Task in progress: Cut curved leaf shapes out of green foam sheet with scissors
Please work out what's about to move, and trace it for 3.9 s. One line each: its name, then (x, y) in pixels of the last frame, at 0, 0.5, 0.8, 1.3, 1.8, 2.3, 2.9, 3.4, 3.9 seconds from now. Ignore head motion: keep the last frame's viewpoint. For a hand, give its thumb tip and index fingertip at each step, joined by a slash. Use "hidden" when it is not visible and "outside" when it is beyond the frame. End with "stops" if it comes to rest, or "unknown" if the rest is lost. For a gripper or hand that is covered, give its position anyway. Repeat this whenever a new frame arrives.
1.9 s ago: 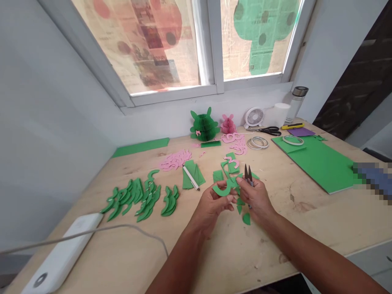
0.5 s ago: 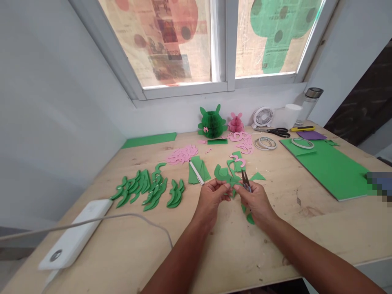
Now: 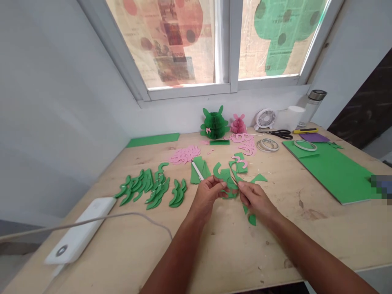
right hand: (238, 182)/(245, 201) (235, 186)/(232, 204) (235, 187)/(232, 204) (234, 187)/(233, 206) (236, 185)/(239, 199) (235, 187)/(233, 204) (235, 186)/(236, 202) (235, 189)/(245, 202) (235, 188)/(246, 201)

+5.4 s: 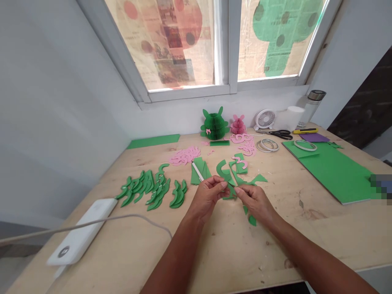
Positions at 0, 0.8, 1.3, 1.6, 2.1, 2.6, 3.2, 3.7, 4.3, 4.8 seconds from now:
small thread snips: (235, 186) (236, 186) (236, 185) (236, 186) (248, 178) (249, 182) (266, 172) (249, 183) stops
curved green foam leaf piece: (222, 173) (223, 173) (224, 173) (223, 173) (227, 175) (229, 178) (225, 175) (236, 188) stops
left hand: (228, 184)/(224, 184) (230, 184)/(225, 184) (230, 184)/(226, 185) (229, 184)/(225, 185) (232, 186)/(228, 186) (236, 188)/(231, 190) (232, 184)/(227, 187) (237, 188)/(231, 190) (238, 189)/(234, 193) (241, 192)/(235, 195)
right hand: (235, 189)/(245, 202) (236, 189)/(246, 201) (236, 189)/(245, 202) (235, 189)/(243, 201) (239, 183)/(241, 189) (237, 185)/(241, 191) (257, 170)/(253, 171) (238, 185)/(242, 192) (238, 184)/(243, 191) (240, 182)/(242, 191)

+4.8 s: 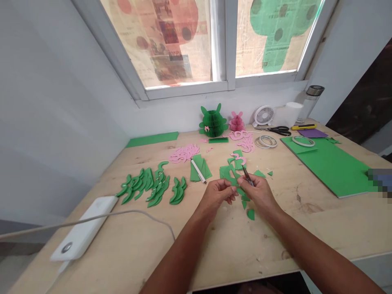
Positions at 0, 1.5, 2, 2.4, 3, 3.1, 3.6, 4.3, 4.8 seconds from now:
small thread snips: (247, 176) (253, 174) stops
curved green foam leaf piece: (236, 185) (219, 177) (219, 178) (209, 175) (175, 194) (172, 193) (171, 196) hidden hidden
left hand: (239, 187)/(233, 191) (222, 174)/(219, 180) (223, 177)/(217, 181) (214, 171)/(211, 177) (177, 193)/(175, 197) (176, 195)/(175, 196) (179, 203)/(177, 193) (182, 194)/(172, 185) (183, 193)/(176, 180)
right hand: (238, 178)/(240, 186) (240, 176)/(244, 182) (241, 175)/(251, 183) (244, 174)/(245, 178) (244, 175)/(246, 179) (245, 174)/(247, 179) (244, 176)/(244, 179) stops

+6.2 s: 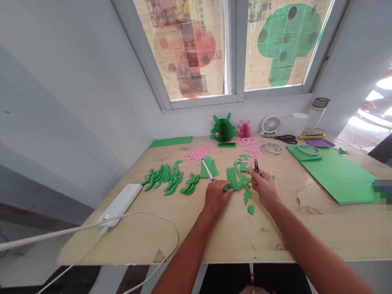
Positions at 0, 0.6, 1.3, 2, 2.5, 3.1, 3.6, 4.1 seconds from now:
small thread snips: (257, 168) (257, 168) (253, 169) (245, 174) (245, 174) (252, 170) (247, 173) (248, 173)
left hand: (231, 191)/(232, 186) (233, 192)/(233, 186) (226, 184)/(230, 184) (220, 181)/(224, 179) (210, 177)/(211, 174) (235, 197)/(241, 195) (238, 187)/(234, 185) (237, 181)/(234, 184)
right hand: (248, 170)/(249, 174) (249, 170)/(250, 174) (245, 171)/(245, 176) (239, 176)/(240, 181) (240, 176)/(240, 181) (245, 171)/(247, 181) (239, 179)/(243, 182) (239, 177)/(245, 182)

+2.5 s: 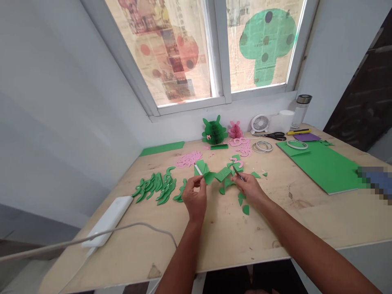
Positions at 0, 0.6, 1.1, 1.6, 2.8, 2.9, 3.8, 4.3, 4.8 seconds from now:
green foam strip with traced outlines: (219, 175) (230, 180) (232, 186) (233, 183) (221, 173) (220, 173) (221, 173) (222, 172) (224, 170)
left hand: (203, 181)/(204, 177) (229, 198)/(235, 196) (231, 188)/(228, 187) (230, 182)/(228, 186) (226, 177)/(223, 184) (227, 178)/(225, 184) (230, 181)/(226, 187) (227, 178)/(222, 186) (232, 183)/(226, 188)

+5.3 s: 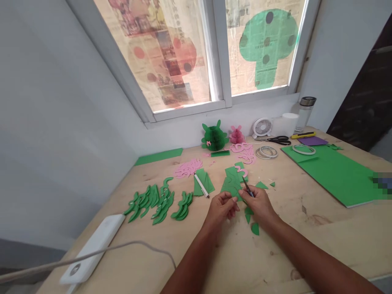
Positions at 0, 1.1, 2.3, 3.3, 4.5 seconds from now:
small thread snips: (249, 189) (239, 187) (246, 188) (241, 189) (239, 203)
green foam strip with traced outlines: (232, 183) (219, 182) (227, 182) (221, 184) (218, 186)
left hand: (240, 198)/(233, 200) (227, 189)/(222, 194) (233, 192)/(229, 198) (230, 191)/(226, 196) (230, 191)/(229, 193)
right hand: (239, 190)/(244, 198) (240, 187)/(235, 198) (237, 191)/(241, 197) (235, 192)/(237, 198) (234, 192)/(239, 212)

